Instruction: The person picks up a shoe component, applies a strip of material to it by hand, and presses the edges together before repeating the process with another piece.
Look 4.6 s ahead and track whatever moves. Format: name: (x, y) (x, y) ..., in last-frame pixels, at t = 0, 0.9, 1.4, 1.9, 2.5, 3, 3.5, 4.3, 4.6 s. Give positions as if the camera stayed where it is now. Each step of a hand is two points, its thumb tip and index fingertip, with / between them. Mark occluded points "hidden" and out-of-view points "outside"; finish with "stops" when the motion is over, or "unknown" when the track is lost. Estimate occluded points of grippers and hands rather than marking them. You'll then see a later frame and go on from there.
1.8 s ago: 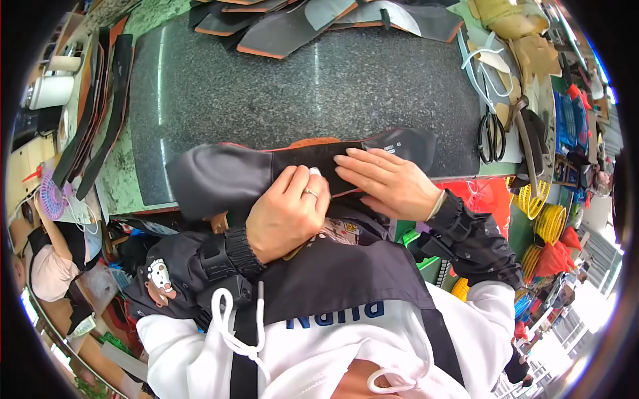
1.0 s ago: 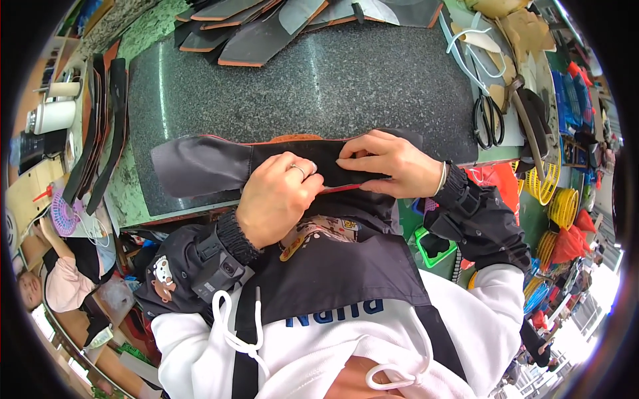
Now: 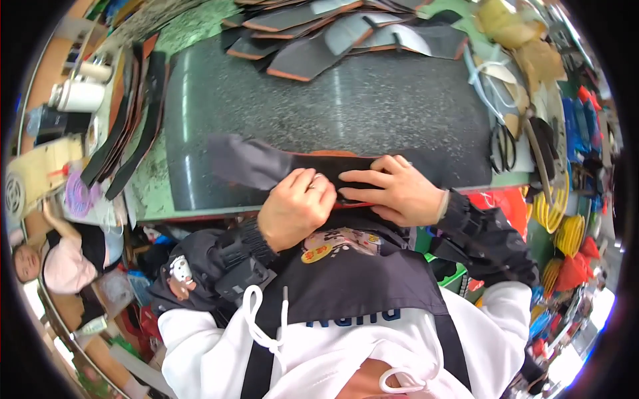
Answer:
black leather shoe component with orange edge: (329, 178) (355, 174) (170, 102) hidden hidden hidden hidden hidden hidden
black leather shoe component with orange edge: hidden outside outside outside outside outside (348, 3) (371, 101) (373, 95)
left hand: (313, 203)/(322, 184) (304, 181)/(317, 168) (200, 132)/(198, 116) (193, 20)/(198, 12) outside outside unknown
right hand: (376, 210)/(341, 192) (369, 188)/(359, 181) (466, 167)/(466, 155) (456, 149)/(457, 144) (496, 200)/(505, 193) (464, 267)/(470, 262) (426, 271)/(429, 267) (411, 257)/(419, 259) (413, 265)/(429, 273)

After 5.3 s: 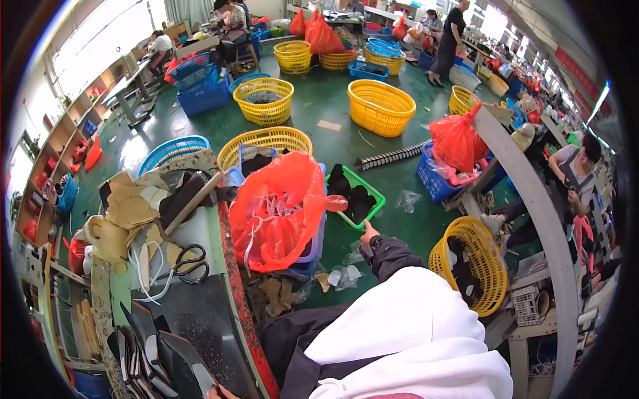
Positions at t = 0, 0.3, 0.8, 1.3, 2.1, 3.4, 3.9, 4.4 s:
black leather shoe component with orange edge: (198, 377) (198, 378) (201, 381) (237, 388) outside (242, 387) (240, 388) (246, 391)
thin white strip: (162, 292) (162, 292) (162, 292) (158, 299) outside (230, 398) (229, 398) outside
left hand: (220, 385)/(217, 388) (221, 388)/(218, 391) (219, 389)/(213, 389) (266, 393)/(256, 392) outside (265, 382)/(240, 386) (251, 380)/(218, 377) (245, 373)/(238, 372)
right hand: (359, 237)/(363, 217) (345, 254)/(344, 253) (328, 274)/(330, 271) (175, 272)/(169, 268) (222, 387)/(224, 385) (228, 351)/(222, 348) (229, 344)/(216, 337) (246, 348)/(221, 347)

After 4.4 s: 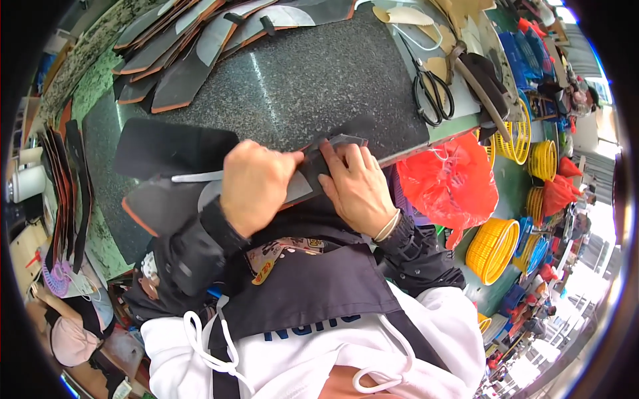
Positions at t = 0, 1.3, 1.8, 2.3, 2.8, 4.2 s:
black leather shoe component with orange edge: (255, 175) (252, 180) (254, 193) (253, 187) (247, 188) (271, 185)
left hand: (291, 177)/(288, 163) (222, 222)/(218, 192) (190, 209)/(181, 200) (175, 206)/(173, 202) (181, 203)/(175, 215) (287, 224)/(281, 210)
right hand: (332, 175)/(329, 138) (236, 192)/(217, 169) (250, 215)/(220, 201) (247, 214)/(212, 195) (252, 216)/(213, 198) (321, 198)/(296, 178)

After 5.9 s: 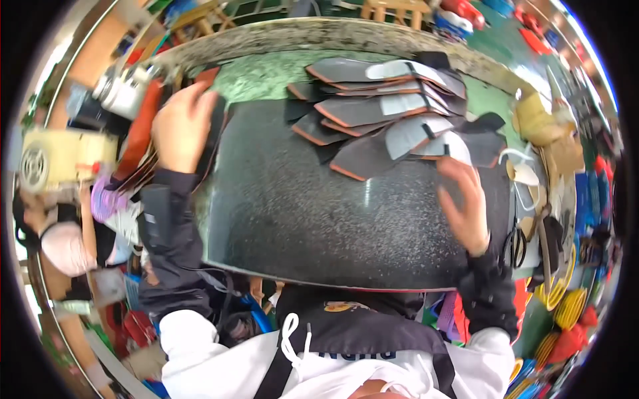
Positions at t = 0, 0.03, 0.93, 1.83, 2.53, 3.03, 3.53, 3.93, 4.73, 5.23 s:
black leather shoe component with orange edge: (208, 140) (208, 140) hidden hidden (196, 163) stops
black leather shoe component with orange edge: (389, 71) (389, 71) (401, 57) (378, 228) (382, 256) (374, 254) (378, 253) (388, 251) (361, 249) (356, 266)
thin white strip: (513, 153) (513, 153) (513, 153) (498, 144) (392, 277) (377, 258) (379, 255) (382, 251) (367, 247) (306, 245)
left hand: (214, 92)/(205, 85) (266, 82)/(254, 67) (366, 4)/outside (350, 253)/(365, 242) (350, 272)/(350, 263) (329, 253)/(322, 255) (386, 291)/(382, 267) (390, 279)/(399, 252) (385, 257)/(394, 229) (379, 272)/(394, 260)
right hand: (444, 191)/(443, 167) (443, 175)/(443, 149) (386, 95)/(393, 77) (507, 150)/(506, 136) (408, 279)/(403, 269) (400, 257)/(405, 248) (413, 255)/(418, 246) (435, 240)/(441, 230) (408, 283)/(413, 262) (433, 269)/(430, 242)

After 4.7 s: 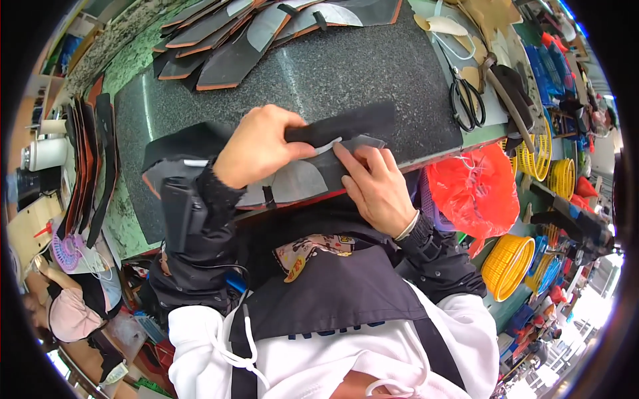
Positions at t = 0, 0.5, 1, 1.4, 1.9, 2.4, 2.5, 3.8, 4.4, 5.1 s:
black leather shoe component with orange edge: (275, 162) (276, 182) (265, 176) (261, 195) (246, 186) (270, 188) (272, 188) (263, 195) stops
thin white strip: (280, 157) (214, 181) (217, 183) (219, 184) (221, 185) hidden hidden hidden hidden hidden
left hand: (305, 158)/(303, 125) (308, 178)/(319, 158) (279, 192)/(295, 171) (241, 221)/(245, 192) (245, 222)/(221, 198) (189, 215)/(195, 208) (192, 221)/(197, 211) (281, 223)/(272, 192) (275, 217)/(275, 198) (303, 209)/(297, 192)
right hand: (350, 178)/(341, 151) (374, 152)/(354, 121) (311, 191)/(296, 158) (283, 199)/(261, 173) (246, 182)/(229, 166) (271, 215)/(241, 198) (270, 216)/(240, 198) (328, 203)/(301, 182) (329, 201)/(293, 189) (346, 199)/(315, 177)

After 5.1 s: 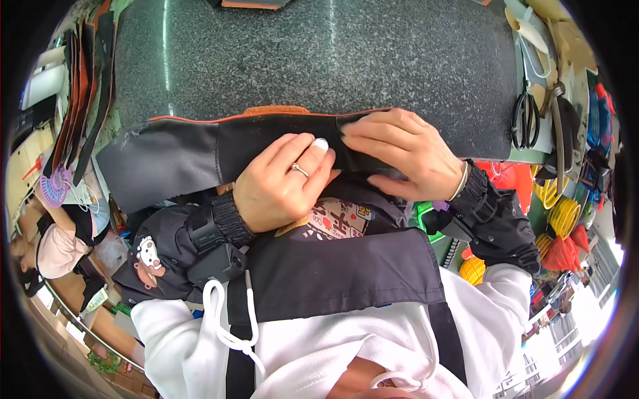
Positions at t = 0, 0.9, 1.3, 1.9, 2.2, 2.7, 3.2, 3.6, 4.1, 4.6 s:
black leather shoe component with orange edge: (278, 143) (277, 133) (278, 122) (100, 93) stops
black leather shoe component with orange edge: hidden hidden hidden hidden hidden (350, 70) (333, 115) (333, 115) (333, 115) (331, 122)
thin white strip: hidden hidden hidden (534, 73) (534, 73) (528, 69) (387, 157) (360, 153) (337, 142) (329, 124)
left hand: (324, 171)/(324, 152) (319, 166)/(326, 151) (276, 159)/(282, 144) unknown
right hand: (377, 174)/(350, 141) (374, 173)/(347, 150) (410, 167)/(389, 155) outside outside (532, 80)/(534, 67) (440, 127)/(401, 125) (372, 134)/(355, 126) (359, 134)/(357, 116) (356, 118)/(364, 103)

